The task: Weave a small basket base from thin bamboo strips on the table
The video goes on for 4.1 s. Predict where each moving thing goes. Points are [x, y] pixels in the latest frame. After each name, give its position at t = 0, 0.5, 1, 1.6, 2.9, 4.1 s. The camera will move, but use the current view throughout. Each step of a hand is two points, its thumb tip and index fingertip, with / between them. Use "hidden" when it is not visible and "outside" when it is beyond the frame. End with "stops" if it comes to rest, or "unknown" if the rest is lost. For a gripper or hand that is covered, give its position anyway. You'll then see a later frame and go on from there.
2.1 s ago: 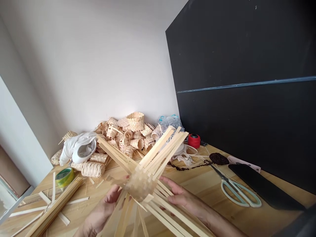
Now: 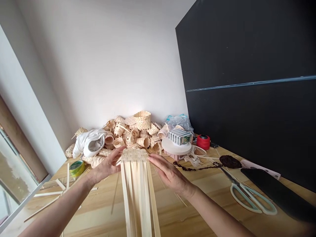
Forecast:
woven bamboo strip basket base: [134, 157] [128, 152] [135, 172] [139, 180] [136, 178] [127, 180]
left hand: [123, 166]/[125, 147] [122, 163]/[116, 143] [128, 182]/[113, 156] [119, 228]/[115, 157] [128, 210]/[121, 159] [114, 207]/[119, 165]
right hand: [158, 168]/[147, 157] [146, 184]/[147, 148] [149, 215]/[151, 154] [152, 196]/[154, 159] [145, 188]/[147, 160] [150, 176]/[140, 156]

